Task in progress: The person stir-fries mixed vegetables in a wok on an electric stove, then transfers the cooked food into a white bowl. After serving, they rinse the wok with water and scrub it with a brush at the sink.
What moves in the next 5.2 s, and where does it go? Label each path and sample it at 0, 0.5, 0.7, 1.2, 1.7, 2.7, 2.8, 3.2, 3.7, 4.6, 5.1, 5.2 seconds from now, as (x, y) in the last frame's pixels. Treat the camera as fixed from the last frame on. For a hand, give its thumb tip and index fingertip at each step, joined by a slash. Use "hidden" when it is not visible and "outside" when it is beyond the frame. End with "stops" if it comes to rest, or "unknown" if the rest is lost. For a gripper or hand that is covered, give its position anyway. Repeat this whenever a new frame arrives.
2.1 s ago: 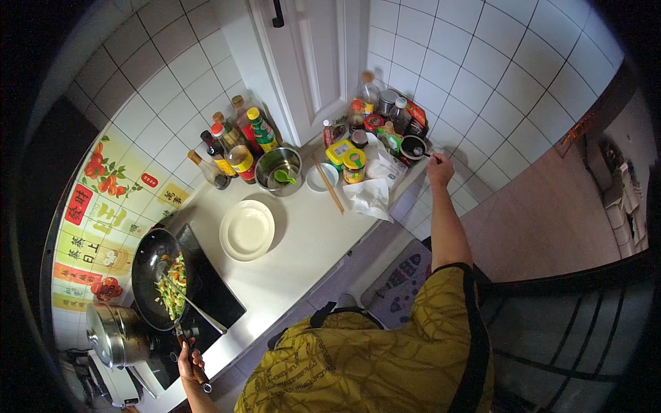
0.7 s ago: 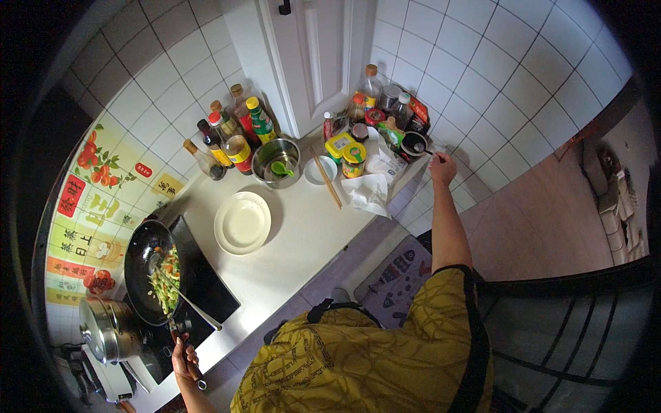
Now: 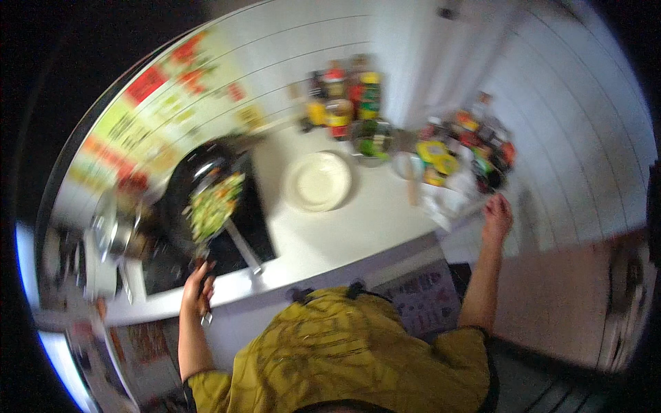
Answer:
black wok with wooden handle: (205, 198) (198, 200) (194, 204) (192, 205) (190, 206) (201, 199) (201, 199) (198, 197) (201, 197) (195, 205) stops
long metal ladle: (233, 233) (233, 233) (233, 233) (233, 233) (233, 233) (233, 233) (233, 233) (233, 233) (233, 233) (228, 208) (238, 223) (241, 219)
small metal seasoning spoon: (377, 167) (241, 157) (228, 174) (205, 190) (189, 201) (481, 183) (502, 184) (490, 186) hidden hidden hidden hidden
left hand: (203, 263)/(212, 264) (212, 265)/(220, 267) (213, 267)/(219, 269) (214, 267)/(220, 269) (215, 265)/(219, 268) (204, 269)/(213, 269) (201, 269)/(210, 270) (196, 268)/(205, 269) (200, 268)/(208, 268) (230, 271)/(227, 270) stops
right hand: (497, 197)/(495, 194) (258, 153)/(259, 152) (239, 169)/(241, 167) (215, 185)/(216, 183) (200, 196)/(201, 192) (491, 187)/(489, 186) (506, 192)/(506, 192) (493, 186)/(499, 188) (318, 229)/(320, 220) (275, 237)/(269, 220) (318, 222)/(296, 207) (308, 222)/(290, 210)

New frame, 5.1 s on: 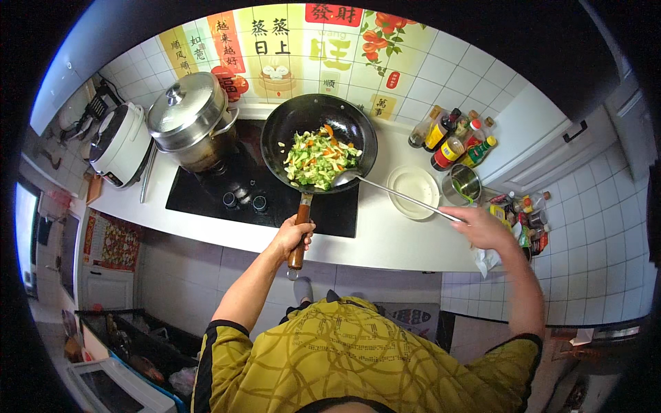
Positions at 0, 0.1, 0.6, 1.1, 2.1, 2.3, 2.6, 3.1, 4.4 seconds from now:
long metal ladle: (390, 191) (381, 188) (381, 157) (353, 161) (365, 178) (379, 164) (368, 188) (347, 190) (329, 164)
right hand: (456, 226)/(443, 207) (435, 222)/(424, 205) (404, 207)/(401, 189) (387, 216)/(385, 199) (425, 233)/(418, 218) (416, 219)/(412, 202) (401, 230)/(395, 216) (400, 251)/(393, 232) (374, 205)/(365, 188)

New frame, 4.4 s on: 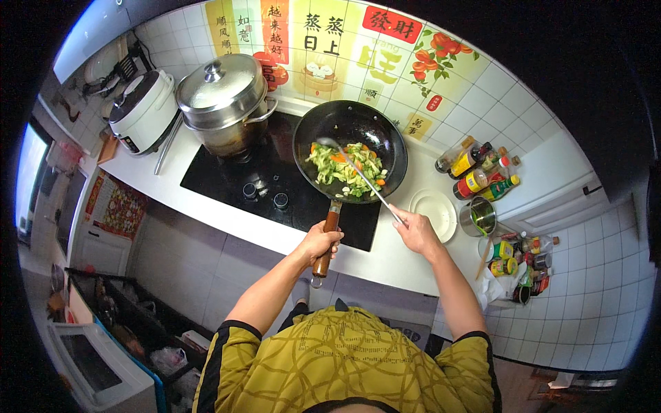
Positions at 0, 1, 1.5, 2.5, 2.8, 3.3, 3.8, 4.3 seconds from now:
long metal ladle: (362, 176) (415, 202) (413, 181) (363, 171) (350, 186) (396, 209) (411, 220) (422, 191)
right hand: (398, 223)/(392, 206) (466, 240)/(456, 224) (430, 233)/(430, 219) (380, 219)/(379, 204) (392, 241)/(387, 222) (443, 270)/(439, 252) (468, 266)/(460, 248) (478, 232)/(471, 217)

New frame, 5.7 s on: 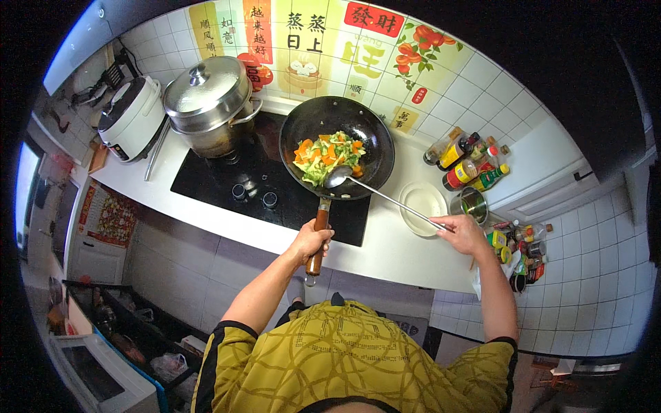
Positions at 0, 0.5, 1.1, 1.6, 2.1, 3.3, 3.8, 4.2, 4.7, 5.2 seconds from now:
long metal ladle: (380, 194) (377, 193) (383, 170) (376, 184) (372, 170) (393, 175) (373, 180) (396, 182) (372, 218) (351, 213)
right hand: (441, 234)/(433, 220) (435, 236)/(426, 222) (424, 219)/(420, 206) (397, 240)/(397, 224) (396, 226)/(397, 209) (413, 238)/(414, 221) (399, 236)/(398, 218) (417, 245)/(418, 229) (393, 257)/(388, 244) (376, 238)/(362, 232)

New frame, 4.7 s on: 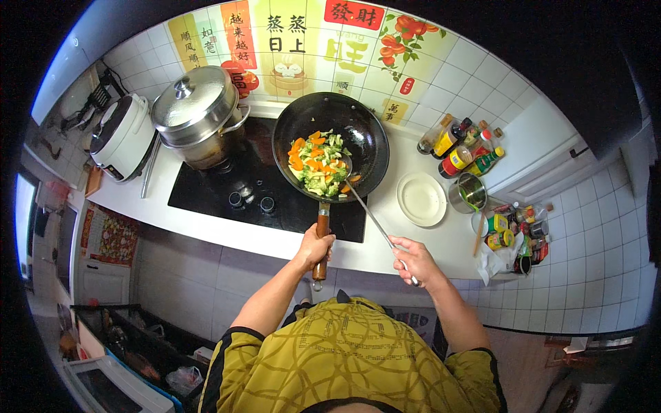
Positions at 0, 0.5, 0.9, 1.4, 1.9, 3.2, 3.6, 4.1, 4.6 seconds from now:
long metal ladle: (370, 214) (349, 210) (378, 190) (378, 190) (363, 195) (385, 197) (433, 206) (431, 229) (434, 221)
shallow white bowl: (421, 198) (421, 198) (419, 199) (403, 189) stops
right hand: (395, 251)/(389, 238) (376, 233)/(363, 228) (425, 221)/(426, 222) (416, 207)/(420, 210) (390, 227)/(382, 217) (411, 248)/(404, 233) (448, 264)/(444, 247) (435, 272)/(438, 258) (436, 272)/(442, 256)

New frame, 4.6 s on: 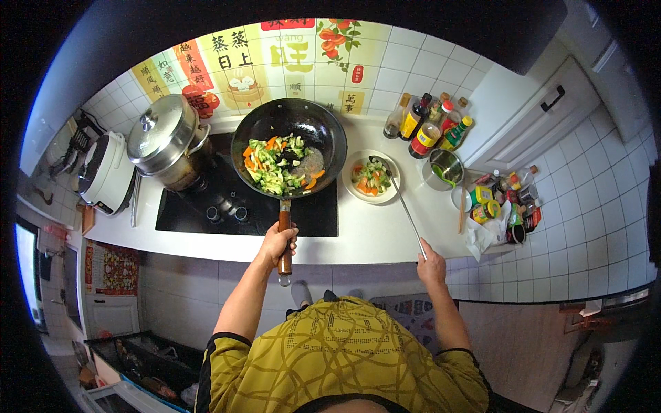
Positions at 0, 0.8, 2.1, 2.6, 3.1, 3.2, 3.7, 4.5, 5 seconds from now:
long metal ladle: (402, 203) (380, 174) (354, 173) (331, 194) (304, 208) (305, 208) (309, 208) (318, 191) (371, 183)
right hand: (419, 256)/(423, 238) (404, 247)/(406, 229) (418, 213)/(410, 197) (386, 228)/(380, 216) (357, 234)/(348, 225) (356, 233)/(346, 224) (359, 231)/(349, 220) (371, 224)/(362, 212) (425, 232)/(416, 216)

